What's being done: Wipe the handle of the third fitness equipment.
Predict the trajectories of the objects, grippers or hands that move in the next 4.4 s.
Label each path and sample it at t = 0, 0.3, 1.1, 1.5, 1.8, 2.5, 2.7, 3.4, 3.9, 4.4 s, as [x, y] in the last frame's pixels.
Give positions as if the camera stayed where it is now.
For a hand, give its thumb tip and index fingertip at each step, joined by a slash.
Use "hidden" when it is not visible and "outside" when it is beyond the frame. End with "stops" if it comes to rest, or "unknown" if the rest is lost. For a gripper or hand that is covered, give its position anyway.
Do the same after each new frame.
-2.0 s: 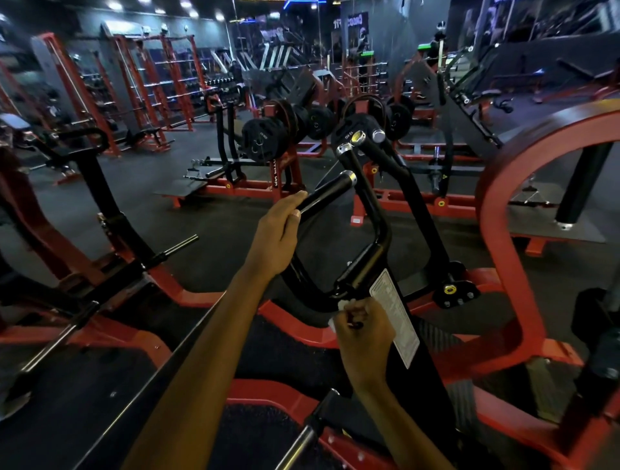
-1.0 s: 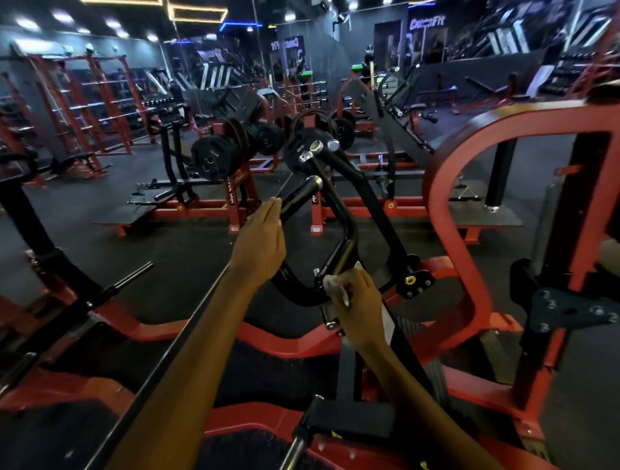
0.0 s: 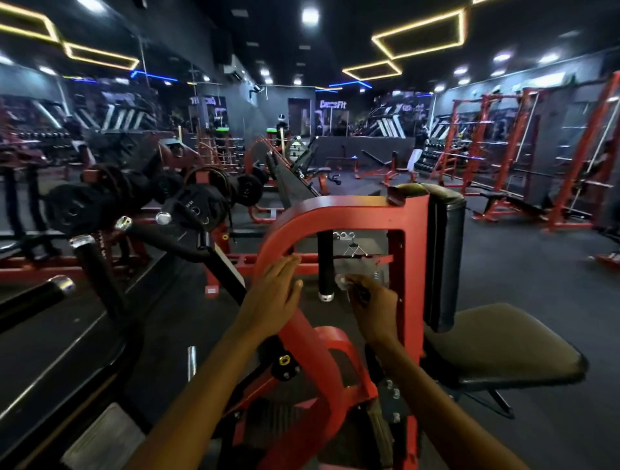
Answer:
small crumpled white wipe: [343, 282] [345, 240] [328, 271] [331, 264] [338, 248] [333, 295] [344, 247] [336, 282] [342, 237] [333, 234]
left hand: [299, 276]/[298, 249] [296, 240]/[294, 215] [303, 227]/[305, 205] [305, 225]/[306, 204] [307, 222]/[308, 204] stops
right hand: [351, 283]/[345, 272] [348, 255]/[342, 240] [327, 279]/[324, 274] [330, 269]/[328, 264] [338, 243]/[333, 237] [332, 302]/[330, 301] [342, 246]/[341, 249] [337, 283]/[335, 278] [337, 232]/[337, 231] [321, 247]/[318, 239]

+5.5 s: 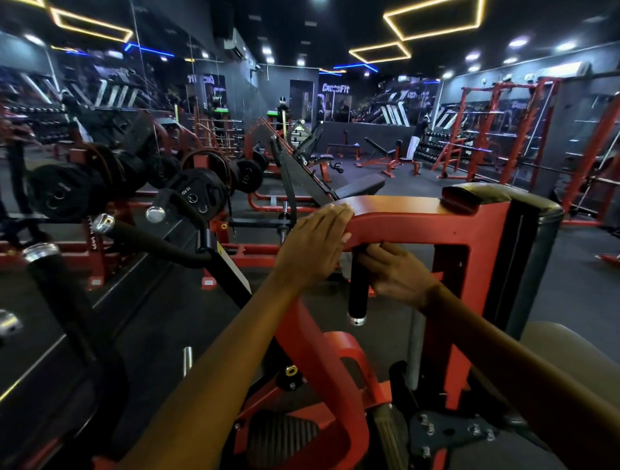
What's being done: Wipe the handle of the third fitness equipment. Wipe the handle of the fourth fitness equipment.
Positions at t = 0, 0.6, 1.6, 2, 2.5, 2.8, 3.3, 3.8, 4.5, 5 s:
left hand: [346, 231]/[345, 208] [346, 234]/[345, 209] [345, 238]/[346, 214] [352, 262]/[363, 233] outside outside unknown
right hand: [365, 266]/[365, 268] [338, 288]/[342, 279] [374, 287]/[372, 279] [436, 305]/[429, 293] outside outside unknown

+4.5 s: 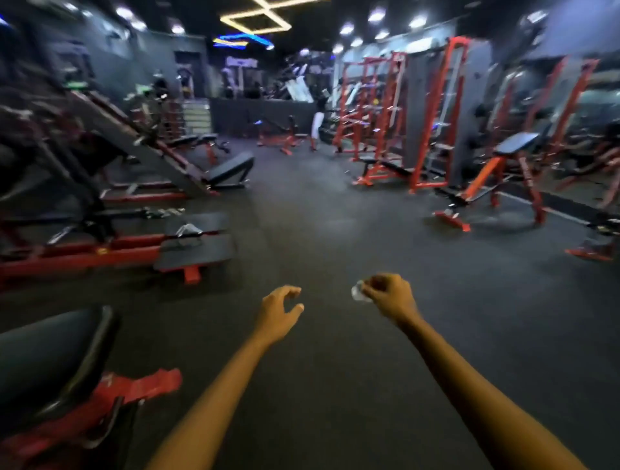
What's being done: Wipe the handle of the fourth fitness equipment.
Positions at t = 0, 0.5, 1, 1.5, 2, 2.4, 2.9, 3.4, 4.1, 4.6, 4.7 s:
small crumpled white wipe: [359, 292] [280, 224] [214, 205] [135, 195] [54, 190] outside outside outside outside outside outside
left hand: [297, 307]/[295, 294] [249, 243]/[244, 234] [187, 222]/[181, 216] [121, 213]/[111, 209] [36, 200]/[23, 196] outside outside outside outside outside outside
right hand: [355, 285]/[359, 293] [278, 220]/[282, 225] [211, 202]/[210, 203] [133, 194]/[133, 195] [49, 188]/[47, 189] outside outside outside outside outside outside

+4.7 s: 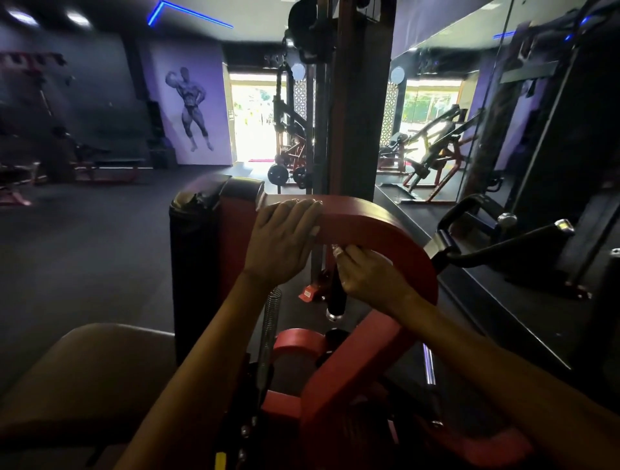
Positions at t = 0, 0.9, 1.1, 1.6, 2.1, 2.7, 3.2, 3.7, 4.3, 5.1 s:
small crumpled white wipe: [336, 251] [343, 291] [343, 266] [355, 260] [348, 306] [392, 288] outside outside outside outside
left hand: [312, 224]/[313, 203] [312, 223]/[313, 202] [313, 224]/[314, 203] [313, 224]/[313, 204] [314, 225]/[314, 206] [336, 237]/[344, 219] [617, 409]/outside outside outside outside
right hand: [347, 261]/[343, 261] [343, 300]/[341, 295] [347, 274]/[345, 265] [351, 271]/[353, 257] [346, 302]/[346, 301] [396, 285]/[394, 276] outside outside outside outside

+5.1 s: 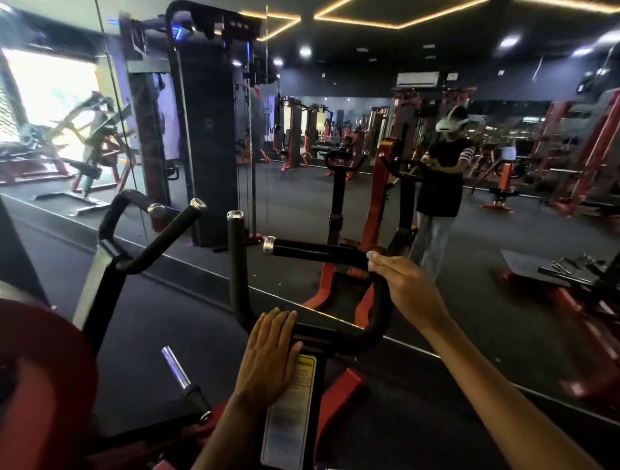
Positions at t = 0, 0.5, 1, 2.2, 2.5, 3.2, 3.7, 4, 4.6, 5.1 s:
small crumpled white wipe: [373, 259] [363, 257] [293, 244] [352, 245] [383, 259] [335, 241] [285, 233] [275, 236] [274, 252] hidden
right hand: [381, 283]/[373, 264] [369, 267]/[363, 259] [298, 252]/[292, 248] [365, 247]/[356, 245] [386, 266]/[379, 260] [338, 241]/[331, 240] [288, 233]/[281, 234] [282, 237]/[274, 233] [294, 285]/[294, 281] [366, 282]/[362, 289]

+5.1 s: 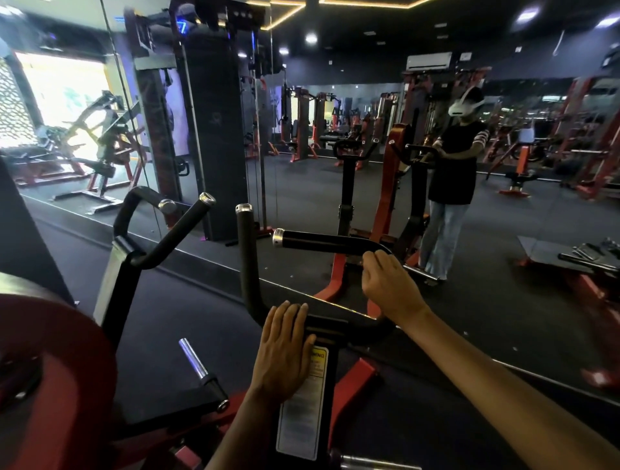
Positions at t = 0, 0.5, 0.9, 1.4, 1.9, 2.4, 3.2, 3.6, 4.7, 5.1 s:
small crumpled white wipe: hidden hidden hidden [337, 238] [368, 243] [398, 279] [364, 326] [397, 283] [375, 274] hidden
right hand: [377, 273]/[374, 280] [367, 270]/[361, 269] [297, 262]/[293, 258] [346, 247]/[339, 238] [374, 261]/[368, 247] [398, 299]/[396, 280] [358, 345]/[358, 327] [396, 305]/[397, 290] [389, 314]/[382, 298] [349, 316]/[348, 310]

